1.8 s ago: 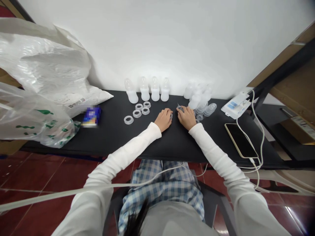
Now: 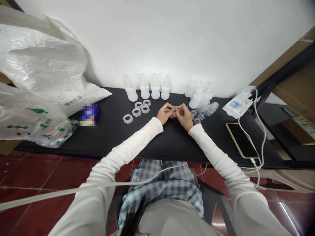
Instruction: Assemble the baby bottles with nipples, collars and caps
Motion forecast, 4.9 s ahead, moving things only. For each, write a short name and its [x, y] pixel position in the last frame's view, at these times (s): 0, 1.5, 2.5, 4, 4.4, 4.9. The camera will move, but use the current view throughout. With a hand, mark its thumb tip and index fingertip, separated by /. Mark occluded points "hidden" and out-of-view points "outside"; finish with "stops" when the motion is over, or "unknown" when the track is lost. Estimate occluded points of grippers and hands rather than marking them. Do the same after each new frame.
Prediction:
translucent screw collar: [175, 111] [177, 107] [204, 104] [180, 108] [178, 107] [182, 112]
clear silicone nipple: [175, 110] [180, 103] [206, 103] [185, 108] stops
frosted baby bottle: [189, 90] [189, 90] [188, 90] [169, 108] [167, 106] [170, 110]
left hand: [178, 109]/[173, 109] [175, 109]/[175, 103] [189, 93]/[185, 90] [169, 103]/[165, 104] [166, 99]/[164, 102] [172, 110]/[169, 104]
right hand: [175, 109]/[176, 110] [181, 105]/[179, 104] [199, 100]/[202, 98] [183, 106]/[183, 109] [179, 110]/[180, 105] [183, 109]/[184, 114]

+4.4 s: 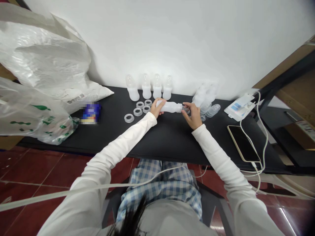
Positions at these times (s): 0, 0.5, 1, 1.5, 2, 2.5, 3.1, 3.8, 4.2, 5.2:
translucent screw collar: [180, 108] [183, 113] [184, 109] [184, 112] [185, 112] [177, 105] [175, 104] [178, 109] [180, 113] [183, 96]
clear silicone nipple: [185, 108] [186, 109] [188, 109] [186, 108] [184, 107] [183, 105] [181, 104] [183, 110] [184, 113] [186, 91]
frosted baby bottle: [168, 107] [171, 110] [171, 109] [172, 112] [174, 113] [165, 105] [164, 104] [166, 108] [169, 112] [178, 102]
clear dome cap: [216, 109] [216, 109] [216, 109] [216, 109] [216, 109] [215, 106] [214, 103] [187, 110] [185, 113] [186, 91]
left hand: [167, 100]/[165, 102] [173, 110]/[170, 104] [171, 104]/[169, 104] [173, 117]/[171, 107] [172, 120]/[171, 115] [164, 102]/[163, 101] [162, 99]/[161, 100] [165, 100]/[164, 104] [165, 102]/[167, 109] [172, 114]/[170, 103]
right hand: [180, 110]/[181, 106] [184, 110]/[185, 115] [180, 113]/[182, 105] [182, 109]/[182, 114] [184, 108]/[181, 113] [204, 104]/[207, 101] [208, 98]/[212, 100] [182, 110]/[186, 107] [187, 108]/[184, 112] [176, 97]/[188, 86]

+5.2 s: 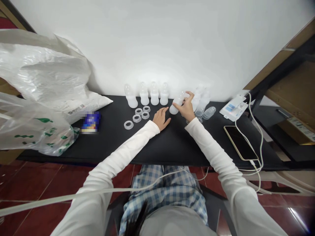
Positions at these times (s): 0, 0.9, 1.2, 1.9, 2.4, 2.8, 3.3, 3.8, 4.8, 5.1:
translucent screw collar: [179, 100] [174, 92] stops
translucent screw collar: [145, 115] [161, 112] [165, 113] [167, 113] [171, 115] [172, 116] [171, 118] [172, 118] [183, 108] [210, 107]
clear silicone nipple: [182, 96] [175, 86] stops
clear silicone nipple: hidden hidden hidden [181, 112] [174, 115] [173, 116] [171, 117] [172, 117] [186, 105] [212, 105]
frosted baby bottle: [175, 107] [173, 98] stops
clear dome cap: [182, 96] [175, 85] stops
left hand: [170, 118]/[167, 108] [164, 118]/[164, 111] [166, 118]/[167, 112] [165, 109]/[165, 112] [170, 111]/[167, 113] [174, 114]/[170, 113] [173, 116]/[170, 116] [172, 119]/[168, 115] [182, 112]/[179, 106] [196, 109]/[189, 102]
right hand: [172, 102]/[184, 91] [180, 107]/[180, 108] [182, 113]/[183, 114] [182, 110]/[179, 109] [173, 114]/[173, 113] [172, 114]/[174, 111] [171, 116]/[173, 117] [172, 117]/[172, 115] [186, 105]/[186, 104] [205, 99]/[207, 101]

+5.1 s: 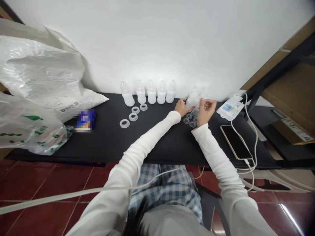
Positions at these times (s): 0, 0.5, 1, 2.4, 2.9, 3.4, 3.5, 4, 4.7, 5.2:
translucent screw collar: [207, 106] [186, 105] [173, 113] [179, 114] [180, 114] [169, 106] [169, 106] [174, 112] [173, 117] [175, 116]
clear silicone nipple: [209, 105] [189, 105] [177, 113] hidden [183, 113] [174, 105] [174, 105] [178, 112] [178, 117] [177, 114]
frosted baby bottle: [191, 102] [172, 109] [161, 114] [166, 115] [167, 115] [157, 108] [157, 108] [162, 113] [163, 117] [164, 116]
clear dome cap: [207, 111] [207, 111] [207, 111] [207, 111] [207, 111] [210, 108] [214, 104] [182, 113] [178, 117] [178, 116]
left hand: [193, 109]/[186, 101] [174, 115]/[171, 106] [162, 105]/[158, 111] [169, 114]/[165, 110] [170, 118]/[166, 110] [158, 104]/[155, 105] [158, 103]/[155, 105] [163, 106]/[160, 110] [163, 106]/[161, 117] [162, 107]/[159, 112]
right hand: [202, 99]/[204, 101] [186, 105]/[187, 104] [176, 114]/[178, 114] [179, 111]/[177, 111] [187, 107]/[183, 109] [212, 103]/[210, 103] [215, 98]/[212, 100] [177, 112]/[181, 109] [173, 119]/[177, 118] [180, 109]/[179, 114]

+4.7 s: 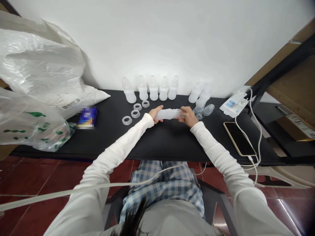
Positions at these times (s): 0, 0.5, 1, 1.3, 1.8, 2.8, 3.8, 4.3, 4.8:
translucent screw collar: [176, 113] [177, 113] [176, 107] [180, 107] [181, 99] [183, 87] stops
translucent screw collar: [145, 104] [145, 104] [145, 104] [145, 104] [145, 104] [164, 111] [166, 109] [167, 110] [166, 112]
clear silicone nipple: [180, 114] [180, 110] [180, 106] [185, 106] [186, 94] [185, 81] stops
frosted baby bottle: [165, 114] [167, 112] [165, 107] [169, 110] [175, 106] [180, 94] stops
clear dome cap: [181, 114] [181, 113] [181, 106] [186, 106] [187, 94] [185, 81] stops
left hand: [165, 103]/[163, 114] [164, 104]/[161, 109] [162, 101]/[161, 106] [166, 106]/[164, 107] [171, 113]/[167, 103] [164, 114]/[166, 110] [165, 104]/[166, 105] [170, 107]/[167, 108] [170, 109]/[167, 110]
right hand: [175, 116]/[179, 115] [183, 106]/[182, 110] [179, 102]/[180, 108] [185, 101]/[183, 105] [179, 98]/[191, 87] [188, 111]/[189, 113] [169, 107]/[171, 106] [167, 108]/[169, 107] [166, 111]/[170, 111]

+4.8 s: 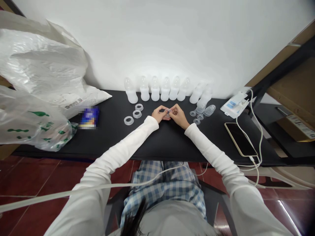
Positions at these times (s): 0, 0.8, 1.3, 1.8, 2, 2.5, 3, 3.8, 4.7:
translucent screw collar: [168, 113] [169, 112] [169, 112] [169, 111] [168, 109] [166, 106] [165, 101] [181, 99] [175, 107]
clear silicone nipple: [169, 112] [169, 111] [169, 111] [168, 107] [167, 105] [165, 103] [164, 98] [183, 97] [179, 107]
frosted baby bottle: [203, 101] [203, 101] [203, 101] [203, 101] [205, 99] [216, 92] [175, 107] [173, 107] [164, 108]
left hand: [172, 109]/[168, 110] [171, 113]/[165, 110] [171, 113]/[166, 110] [171, 114]/[164, 109] [169, 111]/[163, 108] [167, 107]/[160, 106] [170, 106]/[158, 99] [175, 114]/[171, 104] [162, 98]/[162, 106]
right hand: [167, 111]/[171, 111] [169, 111]/[173, 110] [169, 112]/[173, 111] [198, 94]/[202, 88] [205, 92]/[217, 84] [208, 90]/[218, 83] [173, 106]/[174, 96] [182, 99]/[180, 96] [177, 110]/[178, 106]

